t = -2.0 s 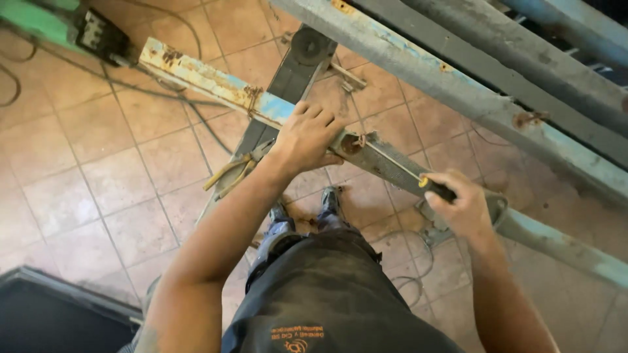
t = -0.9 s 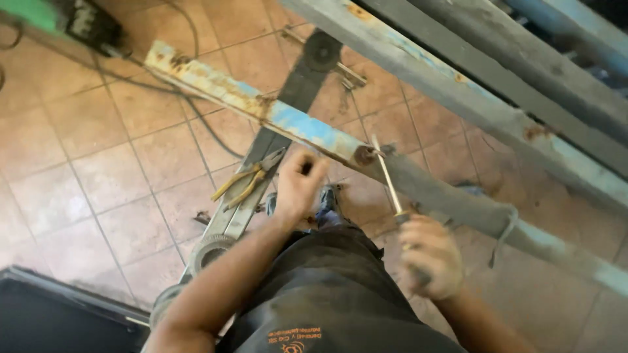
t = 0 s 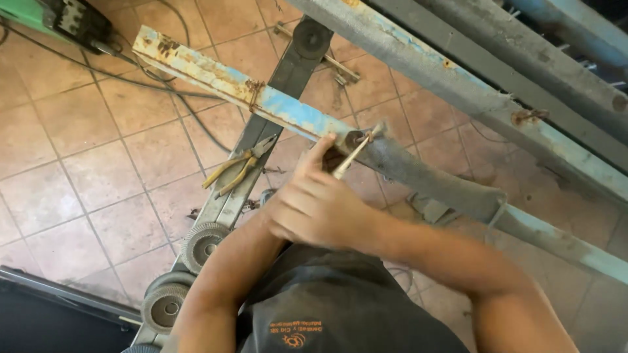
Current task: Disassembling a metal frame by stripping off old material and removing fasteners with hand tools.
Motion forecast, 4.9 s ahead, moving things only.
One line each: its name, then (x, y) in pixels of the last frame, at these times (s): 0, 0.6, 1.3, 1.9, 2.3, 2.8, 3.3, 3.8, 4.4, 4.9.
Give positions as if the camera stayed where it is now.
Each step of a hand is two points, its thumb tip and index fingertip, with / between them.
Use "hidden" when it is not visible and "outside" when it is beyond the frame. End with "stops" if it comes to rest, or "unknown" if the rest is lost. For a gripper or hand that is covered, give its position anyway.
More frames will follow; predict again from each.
screwdriver with black and yellow handle: (341, 172) (398, 82) (426, 137) (361, 138) (365, 166) (428, 134) (340, 149) (415, 167) (348, 154) (412, 104)
rusty eye bolt with washers: (361, 138) (361, 137) (361, 136) (375, 134) (369, 139) (363, 141) (367, 139) (362, 142) (371, 143) (364, 141)
left hand: (336, 133)/(342, 143) (331, 135)/(342, 140) (333, 132)/(339, 142) (348, 146)/(346, 146) (350, 152)/(347, 145) (346, 148)/(346, 149) (343, 149)/(345, 144) (346, 141)/(354, 141) (351, 139)/(343, 154) (351, 142)/(342, 155)
right hand: (271, 214)/(280, 205) (415, 46)/(428, 18) (460, 128)/(461, 124) (271, 166)/(260, 152) (319, 237)/(326, 218) (455, 137)/(463, 132) (259, 177)/(262, 169) (437, 193)/(430, 182) (275, 171)/(278, 175) (437, 67)/(457, 60)

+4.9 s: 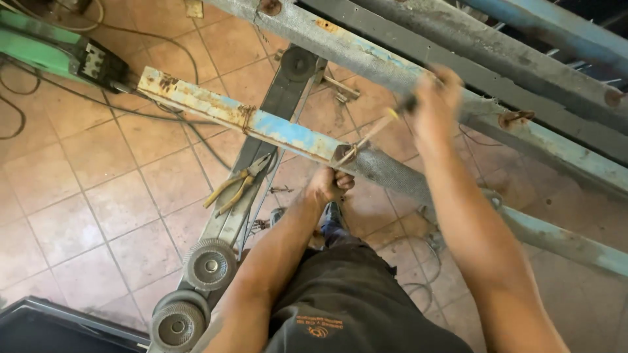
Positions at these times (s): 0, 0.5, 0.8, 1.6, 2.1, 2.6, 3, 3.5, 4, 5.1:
screwdriver with black and yellow handle: (391, 114) (371, 184) (389, 111) (374, 105) (389, 177) (336, 161) (363, 180) (373, 183) (374, 183) hidden
left hand: (344, 155)/(336, 169) (342, 153)/(335, 167) (341, 155)/(333, 168) (341, 156)/(334, 166) (340, 149)/(335, 164) (340, 156)/(337, 162) (333, 161)/(337, 159) (333, 155)/(340, 154) (333, 162)/(338, 164) (336, 161)/(339, 161)
right hand: (409, 78)/(429, 71) (364, 236)/(357, 217) (413, 71)/(421, 67) (378, 75)/(398, 53) (415, 194)/(404, 186) (255, 193)/(262, 177) (352, 228)/(360, 221) (373, 220)/(381, 214) (376, 218)/(383, 213) (360, 194)/(361, 193)

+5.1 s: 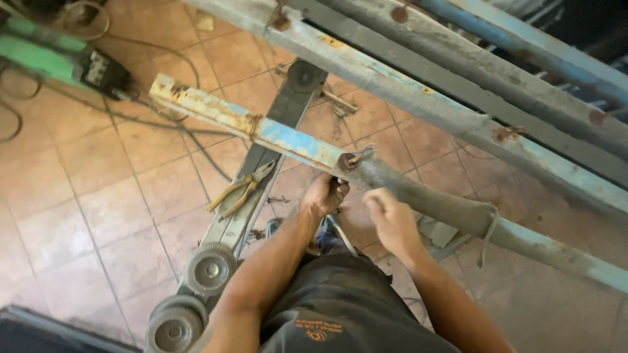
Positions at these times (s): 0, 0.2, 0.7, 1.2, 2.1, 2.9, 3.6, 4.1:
left hand: (339, 167)/(342, 167) (337, 164)/(342, 165) (338, 159)/(343, 159) (342, 160)/(345, 157) (348, 193)/(342, 188) (341, 170)/(339, 151) (346, 172)/(346, 151) (349, 175)/(356, 146)
right hand: (366, 197)/(366, 196) (353, 171)/(364, 148) (340, 155)/(351, 151) (338, 159)/(355, 153) (340, 153)/(351, 152) (342, 153)/(349, 152) (352, 160)/(356, 146) (377, 154)/(380, 140)

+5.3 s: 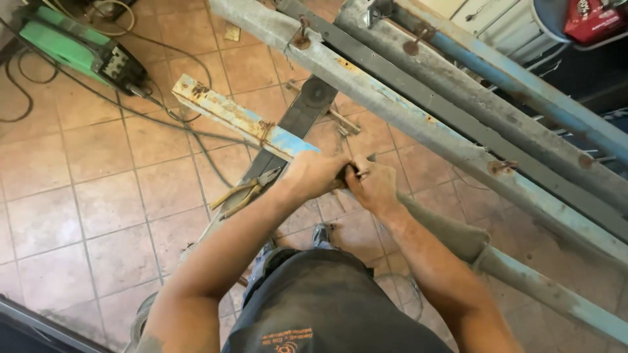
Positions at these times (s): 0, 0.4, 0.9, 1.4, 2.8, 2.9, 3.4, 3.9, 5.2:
rusty eye bolt with washers: (359, 174) (355, 172) (363, 172) (356, 177) (359, 246) (360, 251) (337, 244) (347, 250) (393, 319)
frayed grey fabric strip: (437, 225) (437, 225) (428, 222) (429, 227) (420, 235) (422, 230) (419, 235) (423, 234) (419, 250)
left hand: (341, 185)/(347, 162) (337, 172)/(342, 157) (356, 154)/(352, 154) (360, 161)/(365, 154) (353, 223)/(346, 217) (354, 223)/(353, 214) (361, 217)/(345, 215) (364, 214)/(348, 214) (373, 269)/(403, 291)
right hand: (344, 168)/(354, 174) (347, 167)/(354, 166) (352, 168)/(354, 166) (332, 183)/(348, 170) (361, 237)/(357, 220) (347, 233)/(355, 218) (339, 240)/(342, 232) (347, 276)/(351, 226) (408, 345)/(408, 337)

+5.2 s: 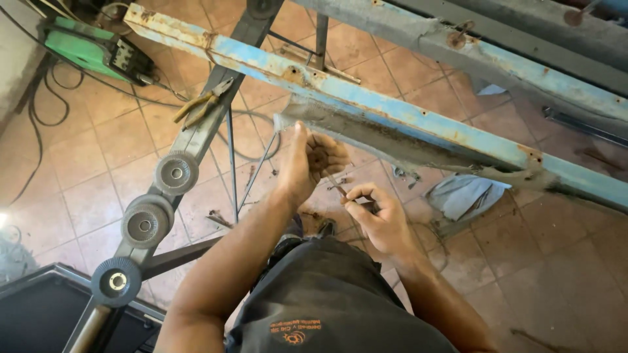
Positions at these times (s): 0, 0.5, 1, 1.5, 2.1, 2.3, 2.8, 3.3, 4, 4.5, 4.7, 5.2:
rusty eye bolt with washers: (330, 176) (341, 183) (359, 182) (349, 188) (353, 195) (354, 193) (284, 153) (312, 191) (342, 231) (308, 211) (308, 204) (305, 212)
left hand: (295, 122)/(332, 144) (320, 139)/(342, 147) (351, 155)/(355, 174) (322, 147)/(336, 151) (351, 176)/(369, 164) (335, 155)/(355, 155) (279, 152)/(288, 157) (334, 204)/(336, 204) (336, 224)/(340, 221) (300, 208)/(305, 208) (298, 200)/(304, 200) (296, 211)/(302, 209)
right hand: (352, 204)/(353, 198) (355, 200)/(353, 191) (377, 194)/(376, 188) (370, 200)/(371, 189) (352, 210)/(360, 200) (355, 211)/(363, 200) (407, 218)/(410, 210) (379, 247)/(387, 236) (358, 235)/(357, 232) (330, 215)/(332, 216) (326, 208)/(329, 210) (387, 183)/(389, 182)

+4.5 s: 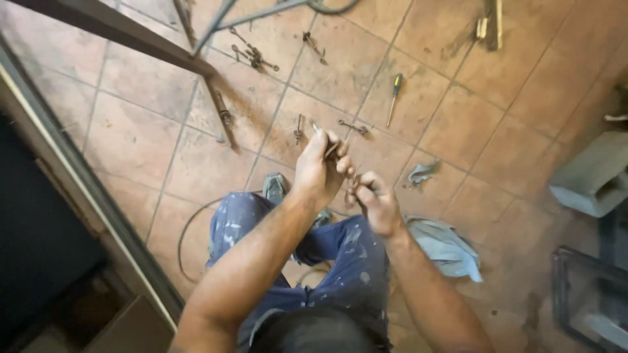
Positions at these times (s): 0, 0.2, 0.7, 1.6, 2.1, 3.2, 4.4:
rusty eye bolt with washers: (333, 151) (333, 133) (307, 130) (354, 138) (351, 145) (352, 145) (353, 153)
left hand: (325, 132)/(335, 143) (327, 113)/(334, 121) (296, 117)/(307, 122) (354, 143)/(356, 139) (348, 154)/(339, 150) (346, 151)/(340, 145) (349, 158)/(345, 149)
right hand: (353, 187)/(354, 192) (345, 160)/(346, 167) (397, 177)/(399, 177) (372, 149)/(372, 147) (365, 144)/(367, 137) (365, 144)/(364, 141) (365, 153)/(368, 160)

